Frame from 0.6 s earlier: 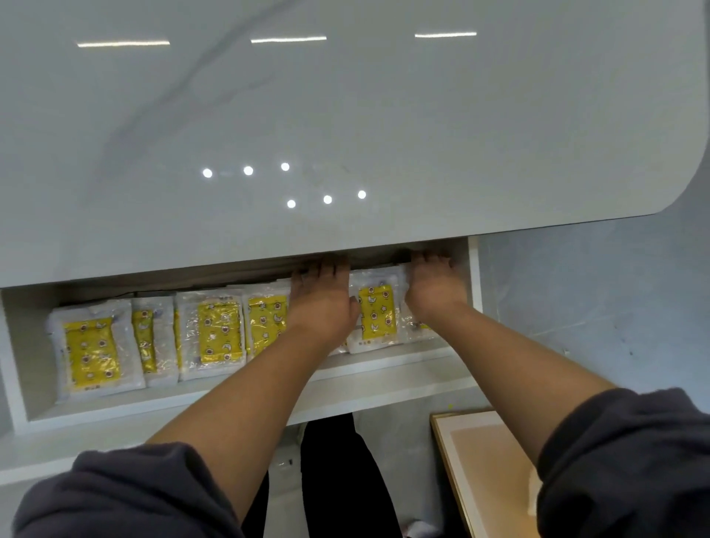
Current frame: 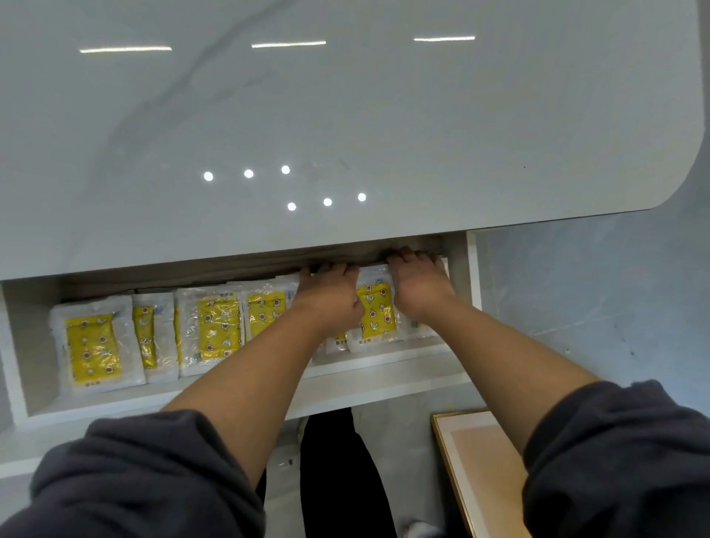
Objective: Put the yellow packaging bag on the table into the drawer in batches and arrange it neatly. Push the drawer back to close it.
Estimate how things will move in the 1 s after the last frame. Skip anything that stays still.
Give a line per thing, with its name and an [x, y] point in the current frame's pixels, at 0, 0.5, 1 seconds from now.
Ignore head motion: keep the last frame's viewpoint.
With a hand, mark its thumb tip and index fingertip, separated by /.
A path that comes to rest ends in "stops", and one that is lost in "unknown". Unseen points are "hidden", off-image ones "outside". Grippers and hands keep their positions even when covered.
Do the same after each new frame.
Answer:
left hand: [360, 296]/[357, 257] [296, 397]/[296, 327] [210, 414]/[215, 372]
right hand: [402, 287]/[386, 253] [356, 350]/[356, 303] [342, 388]/[323, 359]

